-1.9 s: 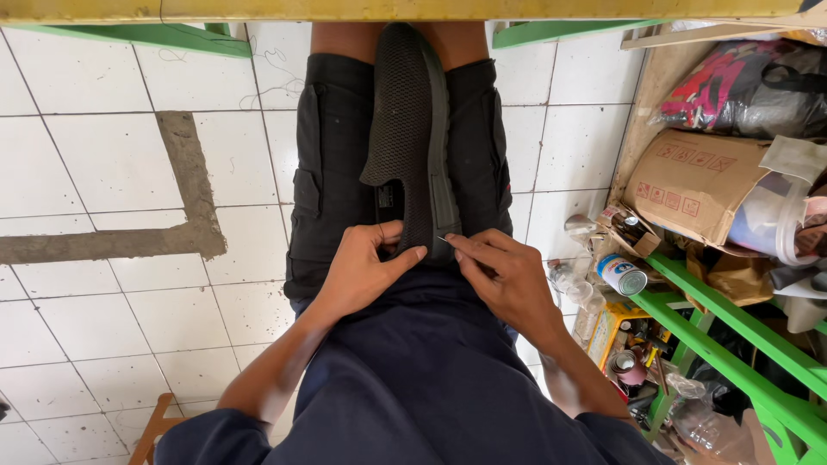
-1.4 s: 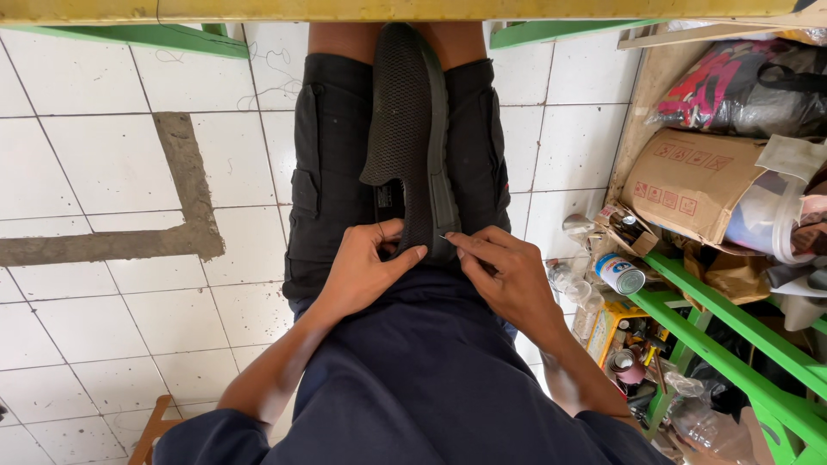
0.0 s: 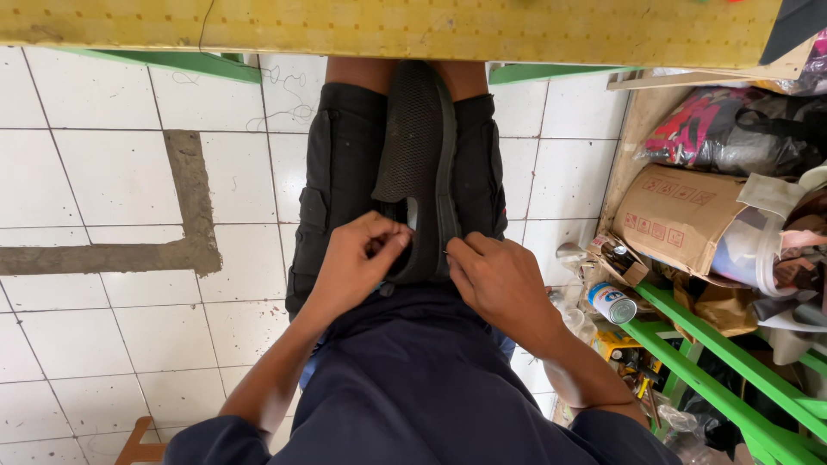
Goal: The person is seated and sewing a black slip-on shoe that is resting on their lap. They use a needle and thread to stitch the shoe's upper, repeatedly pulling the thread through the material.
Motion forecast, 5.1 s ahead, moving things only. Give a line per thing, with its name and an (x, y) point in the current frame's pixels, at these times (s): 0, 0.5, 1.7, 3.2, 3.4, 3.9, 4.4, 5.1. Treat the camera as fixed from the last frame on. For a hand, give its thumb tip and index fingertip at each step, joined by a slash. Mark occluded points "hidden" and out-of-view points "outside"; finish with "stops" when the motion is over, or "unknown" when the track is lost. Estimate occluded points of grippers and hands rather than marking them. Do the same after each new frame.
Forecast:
left hand: (405, 234)/(409, 234) (406, 233)/(410, 242) (418, 238)/(419, 269) (413, 234)/(416, 265) (415, 231)/(415, 265) (406, 227)/(412, 253) (391, 213)/(397, 224) (410, 254)/(427, 241)
right hand: (456, 257)/(457, 262) (460, 261)/(454, 261) (493, 246)/(486, 250) (472, 247)/(466, 259) (471, 247)/(464, 236) (461, 246)/(458, 254) (614, 288)/(620, 260) (434, 271)/(438, 271)

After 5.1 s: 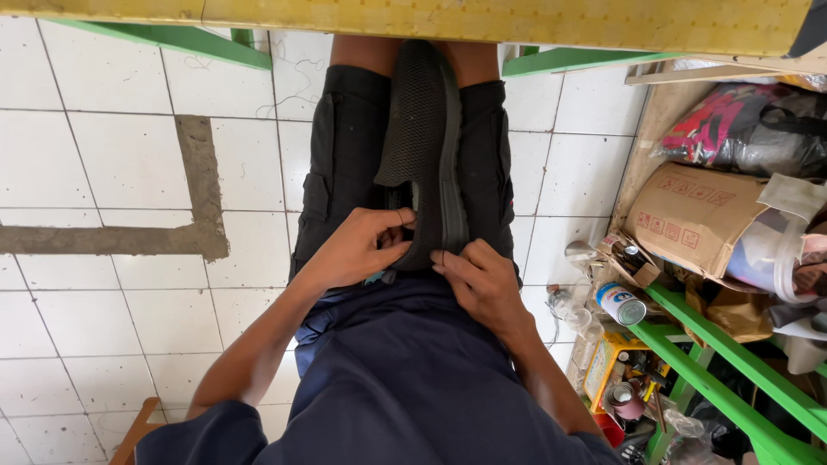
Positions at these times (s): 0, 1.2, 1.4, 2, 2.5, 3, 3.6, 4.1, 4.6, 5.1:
left hand: (410, 243)/(428, 230) (433, 263)/(427, 253) (430, 261)/(428, 249) (430, 259)/(427, 252) (431, 260)/(423, 260) (430, 258)/(429, 254) (399, 227)/(407, 242) (426, 237)/(429, 252) (423, 236)/(439, 243) (404, 213)/(414, 235)
right hand: (434, 262)/(439, 262) (558, 227)/(550, 204) (468, 261)/(456, 251) (460, 258)/(450, 253) (461, 256)/(453, 259) (447, 250)/(446, 256) (472, 254)/(464, 254) (462, 252)/(460, 256) (458, 245)/(473, 261) (468, 252)/(458, 265)

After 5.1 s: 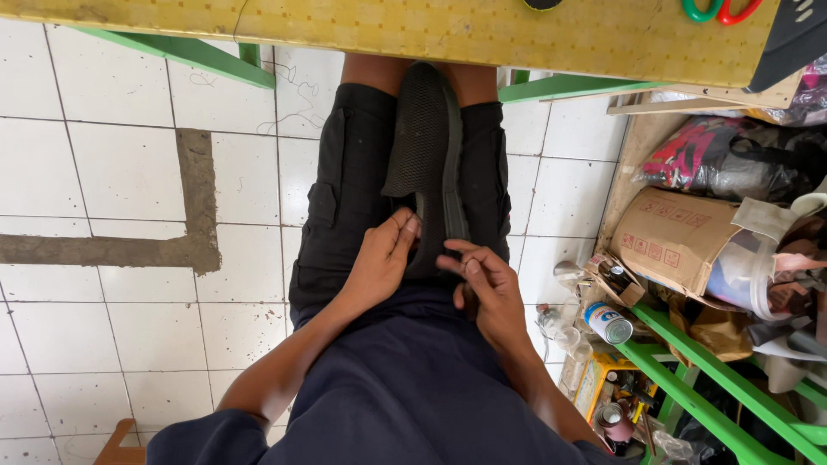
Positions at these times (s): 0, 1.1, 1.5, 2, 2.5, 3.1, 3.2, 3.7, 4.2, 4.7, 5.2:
black slip-on shoe: (425, 171) (433, 172) (449, 177) (430, 175) (427, 176) (429, 174) (430, 174) stops
left hand: (410, 221)/(418, 243) (427, 230)/(426, 257) (411, 212)/(415, 238) (431, 234)/(437, 252) (399, 204)/(395, 223) (434, 250)/(420, 263) (428, 242)/(421, 259) (427, 248)/(415, 261) (429, 250)/(425, 261) (429, 251)/(415, 262) (437, 247)/(452, 247)
right hand: (470, 259)/(460, 272) (489, 259)/(486, 272) (469, 293)/(482, 290) (477, 255)/(475, 267) (478, 262)/(476, 265) (473, 252)/(467, 262) (477, 249)/(474, 262) (480, 249)/(481, 265) (480, 247)/(480, 263) (481, 248)/(480, 262) (485, 264)/(483, 261)

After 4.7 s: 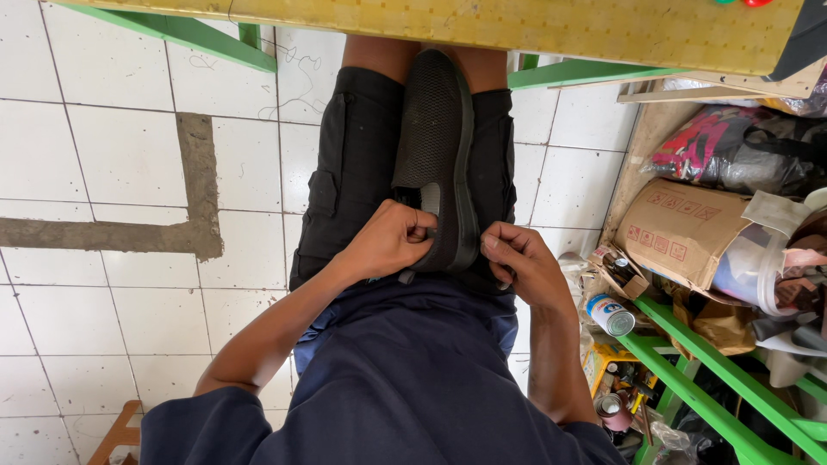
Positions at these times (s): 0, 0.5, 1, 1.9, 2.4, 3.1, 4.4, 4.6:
left hand: (432, 240)/(417, 252) (440, 237)/(455, 237) (444, 241)/(431, 253) (406, 191)/(399, 220) (340, 184)/(339, 232) (330, 174)/(343, 212) (419, 240)/(438, 246) (420, 236)/(442, 239)
right hand: (485, 238)/(484, 252) (489, 255)/(487, 252) (477, 242)/(472, 244) (434, 266)/(469, 236) (449, 259)/(487, 276) (449, 257)/(488, 276) (446, 257)/(467, 252) (449, 255)/(468, 247)

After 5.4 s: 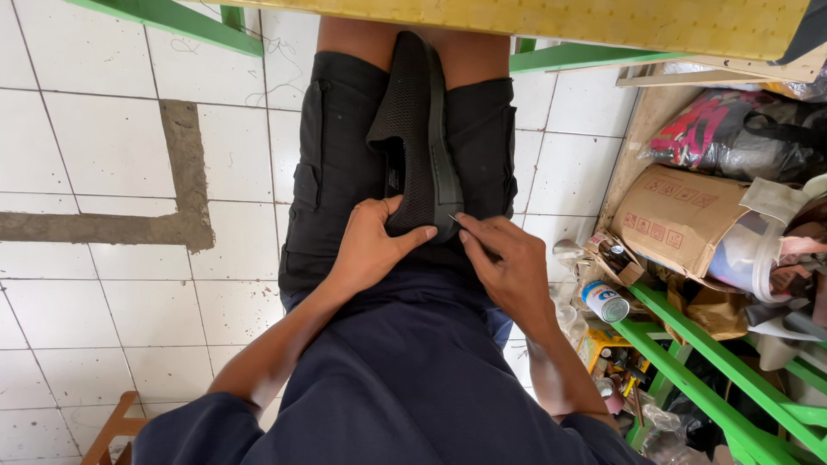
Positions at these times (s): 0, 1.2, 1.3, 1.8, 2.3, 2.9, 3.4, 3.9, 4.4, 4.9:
sewing awl needle: (463, 225) (474, 230) (474, 229) (465, 223) (495, 209) hidden hidden hidden hidden hidden
left hand: (438, 231)/(435, 215) (435, 228)/(423, 217) (434, 230)/(423, 218) (433, 226)/(421, 230) (446, 218)/(440, 194) (417, 205)/(421, 215) (438, 199)/(451, 202) (434, 208)/(457, 203) (433, 186)/(440, 210) (433, 185)/(431, 212)
right hand: (462, 231)/(456, 215) (460, 221)/(448, 211) (461, 221)/(448, 210) (451, 213)/(451, 217) (480, 212)/(481, 208) (484, 202)/(482, 203) (495, 209)/(487, 212) (477, 204)/(485, 210) (549, 196)/(534, 200) (538, 227)/(505, 188)

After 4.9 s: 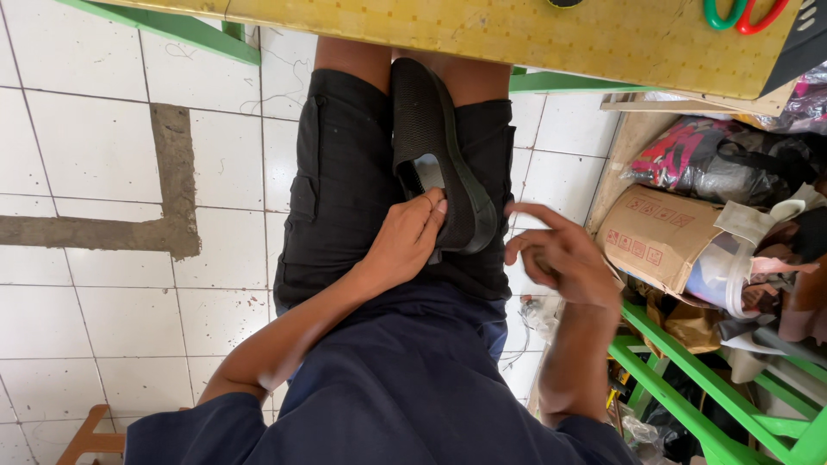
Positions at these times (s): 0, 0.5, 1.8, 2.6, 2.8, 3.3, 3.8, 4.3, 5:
left hand: (441, 203)/(437, 228) (440, 194)/(436, 229) (442, 211)/(422, 235) (426, 198)/(423, 227) (386, 184)/(393, 214) (441, 210)/(453, 212) (411, 189)/(397, 205) (462, 221)/(447, 235) (461, 212)/(470, 226)
right hand: (543, 246)/(510, 207) (510, 262)/(504, 241) (632, 294)/(633, 300) (461, 241)/(501, 238) (460, 236)/(506, 261) (462, 236)/(500, 264) (468, 234)/(505, 263) (468, 249)/(484, 215) (471, 241)/(485, 239)

